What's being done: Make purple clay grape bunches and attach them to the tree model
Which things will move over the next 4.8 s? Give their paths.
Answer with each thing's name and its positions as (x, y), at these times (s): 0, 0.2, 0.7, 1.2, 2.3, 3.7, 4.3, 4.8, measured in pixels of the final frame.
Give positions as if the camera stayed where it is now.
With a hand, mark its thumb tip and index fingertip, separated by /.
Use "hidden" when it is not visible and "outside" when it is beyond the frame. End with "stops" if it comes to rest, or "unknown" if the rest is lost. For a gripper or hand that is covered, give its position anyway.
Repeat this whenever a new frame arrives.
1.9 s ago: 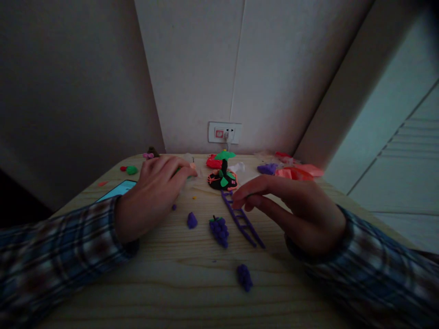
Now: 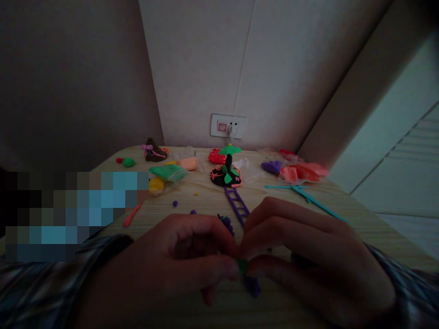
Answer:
small green clay piece: (242, 266) (243, 266) hidden hidden (251, 222) (244, 238) hidden hidden
left hand: (240, 273)/(225, 271) (253, 283)/(225, 274) (245, 281)/(222, 268) (251, 284)/(232, 266) (235, 247)/(237, 251) (237, 250)/(232, 259) (235, 260)/(209, 258) (227, 251)/(229, 250)
right hand: (238, 260)/(240, 268) (237, 263)/(235, 264) (241, 253)/(247, 281) (246, 261)/(235, 268) (249, 218)/(249, 227) (242, 256)/(243, 237) (256, 261)/(266, 228) (253, 258)/(258, 231)

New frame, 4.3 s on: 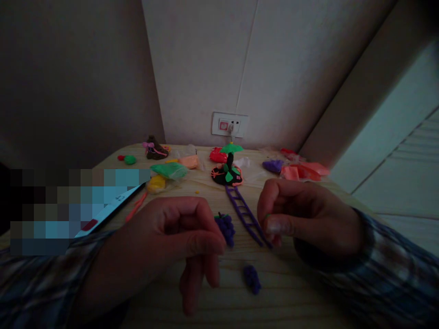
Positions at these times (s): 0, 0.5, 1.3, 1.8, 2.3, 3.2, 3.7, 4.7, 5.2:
left hand: (238, 255)/(212, 253) (229, 247)/(232, 245) (230, 248)/(218, 251) (232, 252)/(213, 249) (227, 239)/(235, 240) (226, 271)/(225, 289) (252, 296)/(219, 311) (240, 276)/(206, 282) (224, 261)/(230, 290)
right hand: (260, 254)/(269, 224) (257, 252)/(260, 227) (247, 251)/(252, 239) unknown

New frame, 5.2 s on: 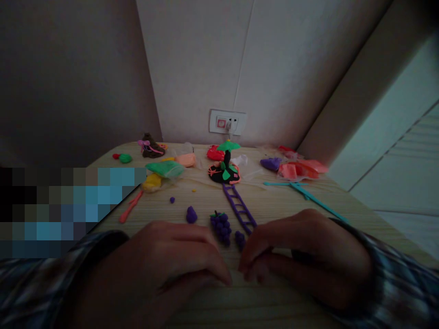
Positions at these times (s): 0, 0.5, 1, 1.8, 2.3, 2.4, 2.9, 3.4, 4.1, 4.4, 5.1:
left hand: (218, 261)/(223, 290) (213, 268)/(225, 304) (218, 271)/(215, 308) (217, 278)/(222, 308) (227, 285)/(217, 311) (217, 276)/(223, 311) (218, 273)/(217, 299) (232, 280)/(214, 301) (204, 239)/(216, 254) (207, 219)/(201, 244) (201, 201)/(193, 221)
right hand: (245, 260)/(246, 288) (239, 272)/(250, 300) (235, 280)/(256, 303) (242, 262)/(236, 295) (251, 262)/(240, 291) (250, 266)/(239, 300) (251, 264)/(242, 301) (235, 278)/(255, 303) (255, 236)/(241, 262) (258, 217)/(246, 237) (252, 231)/(236, 232)

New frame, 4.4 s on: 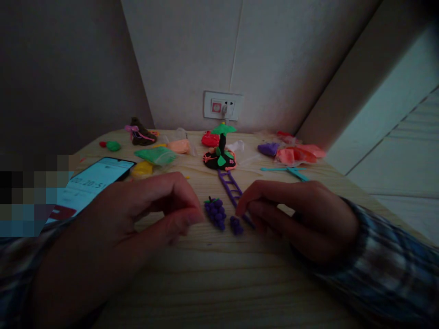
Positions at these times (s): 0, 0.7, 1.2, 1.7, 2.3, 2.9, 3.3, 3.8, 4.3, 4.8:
purple clay lump: (182, 200) (182, 200) hidden hidden (222, 256) (226, 262) (226, 263) (216, 234) hidden hidden
left hand: (197, 204)/(191, 229) (190, 185)/(183, 206) (177, 205)/(181, 220) (211, 234)/(215, 255) (221, 249)/(215, 259) (214, 255)/(208, 268) (225, 258)/(215, 264) (202, 228)/(199, 254) (180, 215)/(184, 230) (161, 206)/(182, 215)
right hand: (252, 201)/(240, 221) (246, 216)/(231, 217) (244, 214)/(228, 217) (224, 238)/(228, 233) (215, 244)/(234, 255) (217, 247)/(230, 262) (233, 247)/(248, 276) (245, 215)/(242, 239) (257, 202)/(252, 226) (248, 200)/(244, 225)

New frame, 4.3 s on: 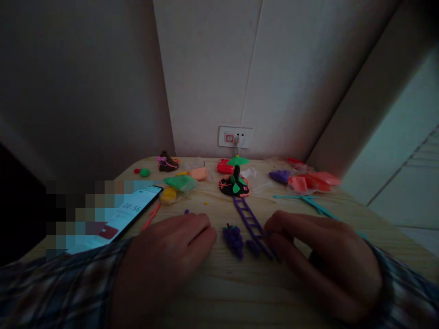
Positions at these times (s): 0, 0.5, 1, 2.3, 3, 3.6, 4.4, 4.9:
left hand: (203, 239)/(206, 254) (188, 229)/(203, 239) (216, 240)/(203, 257) (223, 254)/(231, 274) (216, 241)/(229, 259) (231, 271)/(227, 296) (224, 264)/(239, 295) (234, 269)/(239, 297)
right hand: (275, 232)/(272, 255) (266, 229)/(264, 253) (269, 231)/(257, 251) (257, 244)/(260, 266) (256, 253)/(256, 278) (253, 260)/(260, 280) (256, 271)/(254, 287) (245, 282)/(249, 283)

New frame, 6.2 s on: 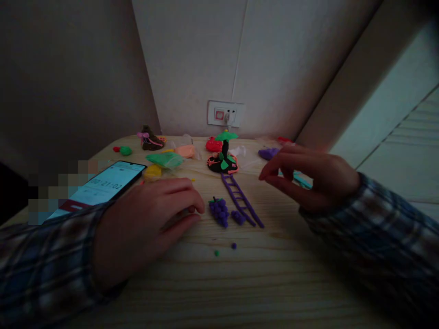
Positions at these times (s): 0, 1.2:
left hand: (191, 207)/(199, 220) (207, 237)/(215, 255)
right hand: (266, 175)/(261, 184) (242, 212)/(235, 210)

